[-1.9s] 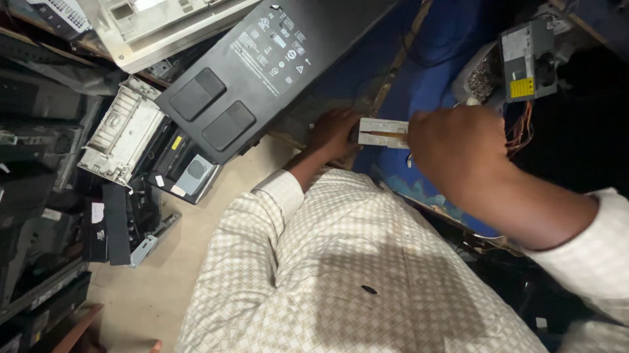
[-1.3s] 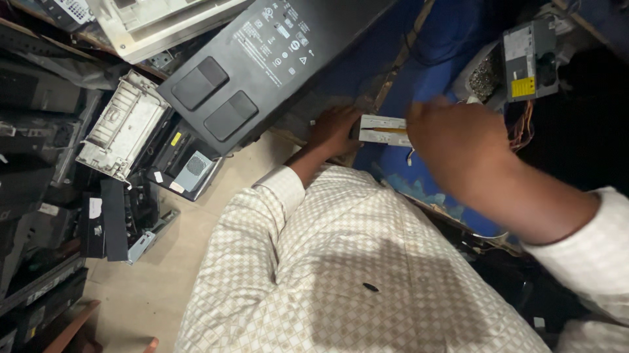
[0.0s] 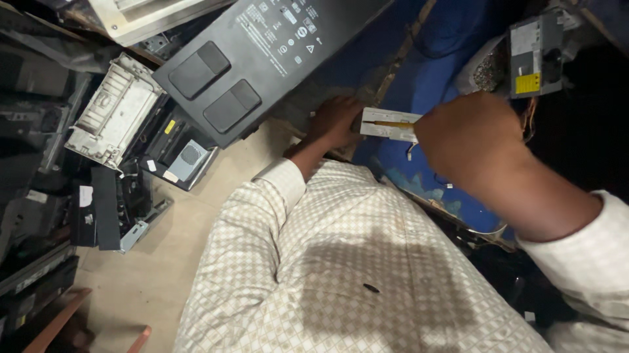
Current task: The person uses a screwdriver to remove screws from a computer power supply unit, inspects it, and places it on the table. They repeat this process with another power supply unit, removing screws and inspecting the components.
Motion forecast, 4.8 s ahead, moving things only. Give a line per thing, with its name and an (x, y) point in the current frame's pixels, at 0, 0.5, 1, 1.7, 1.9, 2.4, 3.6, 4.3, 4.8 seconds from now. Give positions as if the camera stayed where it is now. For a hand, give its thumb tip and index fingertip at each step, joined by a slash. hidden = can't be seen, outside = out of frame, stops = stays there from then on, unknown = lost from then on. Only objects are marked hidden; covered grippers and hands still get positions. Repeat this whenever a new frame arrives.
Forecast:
silver power supply with fan and yellow wires: (390, 125) (394, 124) (395, 123) (393, 123) (394, 122) (392, 123) (398, 110) (409, 150) (403, 146)
long yellow screwdriver: (402, 126) (401, 130) (399, 133) (398, 131) (406, 128) (477, 147) (428, 157) (416, 175) (417, 173)
left hand: (362, 138)/(366, 107) (361, 139)/(367, 105) (364, 137)/(369, 105) (365, 138)/(368, 106) (365, 136)/(368, 109) (375, 137)/(376, 111) (355, 121)/(361, 110) (357, 128)/(387, 150) (363, 134)/(390, 171)
right hand: (441, 141)/(444, 143) (445, 148)/(454, 152) (442, 152)/(447, 151) (440, 144)/(448, 151) (448, 146)/(455, 148) (480, 190)/(475, 200) (408, 183)/(399, 195) (400, 177)/(402, 175) (400, 169)/(409, 165)

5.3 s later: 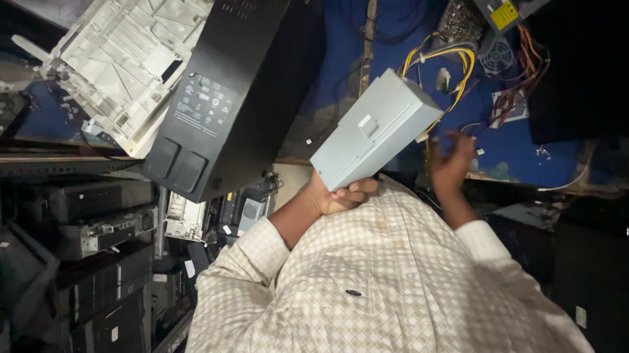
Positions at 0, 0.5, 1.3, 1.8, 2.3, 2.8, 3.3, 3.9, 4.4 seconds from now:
silver power supply with fan and yellow wires: (375, 130) (406, 129) (413, 134) (413, 148) (420, 162) (390, 168) (395, 160) (439, 138) (440, 125)
left hand: (344, 149)/(368, 166) (366, 139)/(402, 175) (347, 142)/(400, 170) (347, 152)/(386, 176) (352, 161)/(388, 172) (342, 181)/(361, 164) (354, 169)/(371, 153) (405, 147)/(407, 123) (405, 142)/(394, 113)
right hand: (431, 133)/(446, 128) (433, 136)/(413, 116) (451, 143)/(408, 110) (439, 162)/(405, 107) (432, 169)/(421, 118) (425, 193)/(407, 141) (428, 174)/(415, 139) (483, 158)/(460, 112) (490, 146)/(462, 91)

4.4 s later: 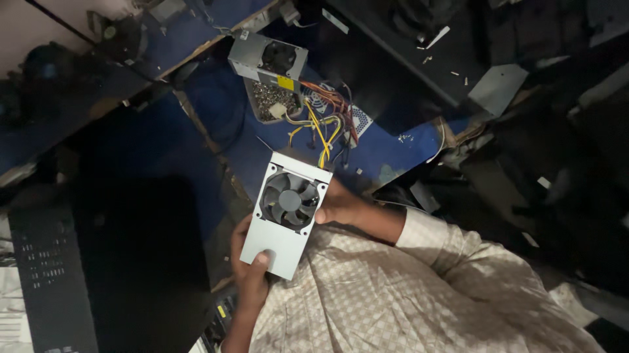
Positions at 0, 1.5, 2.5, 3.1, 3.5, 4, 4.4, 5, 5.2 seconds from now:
silver power supply with fan and yellow wires: (285, 214) (287, 193) (262, 195) (250, 212) (259, 204) (263, 202) (257, 203) stops
long yellow screwdriver: (265, 144) (265, 144) (265, 144) (265, 144) (265, 144) (265, 144) (265, 144) (265, 144) (300, 178)
small screw: hidden hidden hidden hidden (438, 57) (380, 127) (341, 175) (294, 231) (286, 233)
left hand: (264, 253)/(254, 217) (242, 248)/(229, 213) (272, 235)/(220, 216) (265, 233)/(235, 227) (271, 227)/(247, 220) (273, 226)/(246, 213) (285, 217)/(284, 206) (291, 231)/(294, 224) (277, 234)/(275, 224)
right hand: (320, 219)/(286, 173) (319, 201)/(305, 157) (287, 195)/(277, 168) (449, 77)/(446, 70) (458, 70)/(449, 58) (447, 67)/(448, 67) (296, 209)/(295, 208) (298, 235)/(295, 217) (312, 204)/(316, 185)

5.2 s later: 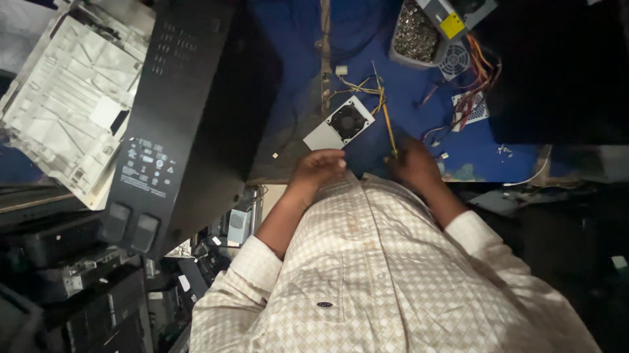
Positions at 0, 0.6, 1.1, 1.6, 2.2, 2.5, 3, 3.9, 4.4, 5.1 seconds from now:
long yellow screwdriver: (389, 129) (394, 143) (368, 180) (353, 193) (358, 187) (364, 188) (359, 191) (344, 198) (336, 189) (329, 182)
small screw: (352, 170) (327, 160) (306, 152) (300, 149) (300, 145) (303, 149) (304, 148) hidden hidden hidden
left hand: (340, 166)/(342, 156) (305, 166)/(306, 158) (299, 158)/(300, 150) (294, 155)/(295, 148) (295, 151)/(296, 143) (298, 155)/(299, 147) (297, 154)/(299, 142) (344, 156)/(350, 152) (344, 152)/(350, 148) (341, 150)/(348, 146)
right hand: (382, 159)/(396, 144) (401, 173)/(402, 167) (409, 207)/(406, 204) (404, 214)/(404, 206) (409, 205)/(411, 193) (417, 209)/(419, 197) (413, 214)/(410, 206) (406, 221)/(410, 202) (400, 209)/(400, 196) (393, 200)/(394, 188)

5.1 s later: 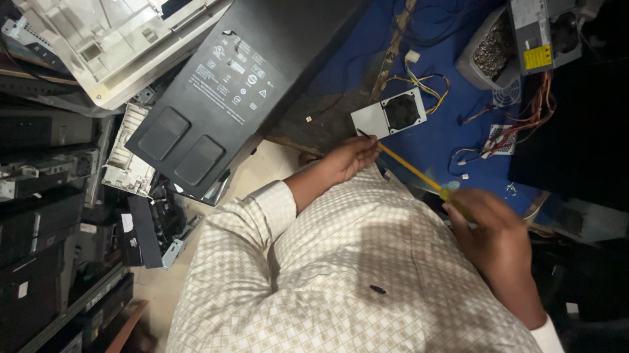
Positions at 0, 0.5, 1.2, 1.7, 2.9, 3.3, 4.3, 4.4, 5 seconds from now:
silver power supply with fan and yellow wires: (389, 116) (389, 116) (389, 116) (389, 116) (375, 117) (366, 119) (372, 114) stops
long yellow screwdriver: (415, 171) (397, 150) (405, 142) (412, 133) (416, 126) (413, 140) (403, 142) (400, 147) (367, 146)
left hand: (374, 137)/(381, 136) (360, 119)/(363, 109) (394, 147)/(401, 128) (401, 139)/(407, 120) (360, 149)/(349, 112) stops
right hand: (446, 207)/(455, 195) (409, 177)/(417, 150) (384, 158)/(415, 139) (395, 154)/(407, 122) (409, 99)/(405, 125) (400, 153)/(394, 146) (378, 133)/(390, 149) (373, 137)/(386, 149) (388, 158)/(401, 168)

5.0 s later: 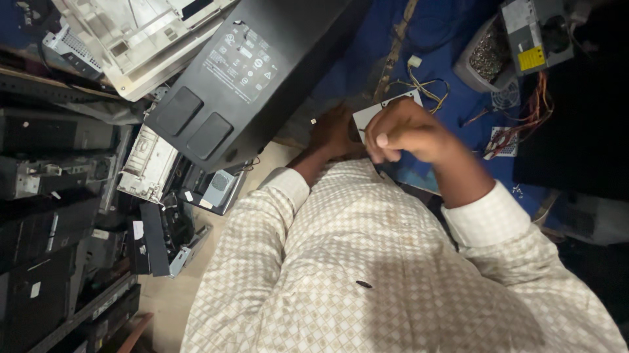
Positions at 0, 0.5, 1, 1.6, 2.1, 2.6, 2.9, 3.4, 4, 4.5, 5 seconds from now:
silver power supply with fan and yellow wires: (375, 116) (380, 114) (388, 116) (391, 116) (382, 118) (381, 118) (380, 117) (380, 118) (391, 116) stops
long yellow screwdriver: (366, 130) (366, 128) (396, 146) (441, 181) (373, 98) (361, 89) (363, 89) (363, 91) (376, 89) (385, 97) (380, 98)
left hand: (366, 152)/(351, 112) (366, 151)/(351, 113) (366, 149)/(354, 112) (399, 184)/(410, 171) (351, 131)/(347, 128) (343, 126)/(343, 123) (352, 128)/(344, 120) (355, 133)/(343, 122) (369, 150)/(350, 110) (366, 145)/(358, 113) (375, 149)/(353, 121)
right hand: (385, 139)/(399, 153) (385, 136)/(396, 146) (399, 155)/(408, 163) (525, 191)/(503, 204) outside outside outside/(628, 303) outside (476, 169)/(469, 167) (423, 192)/(418, 191) (422, 191)/(416, 191)

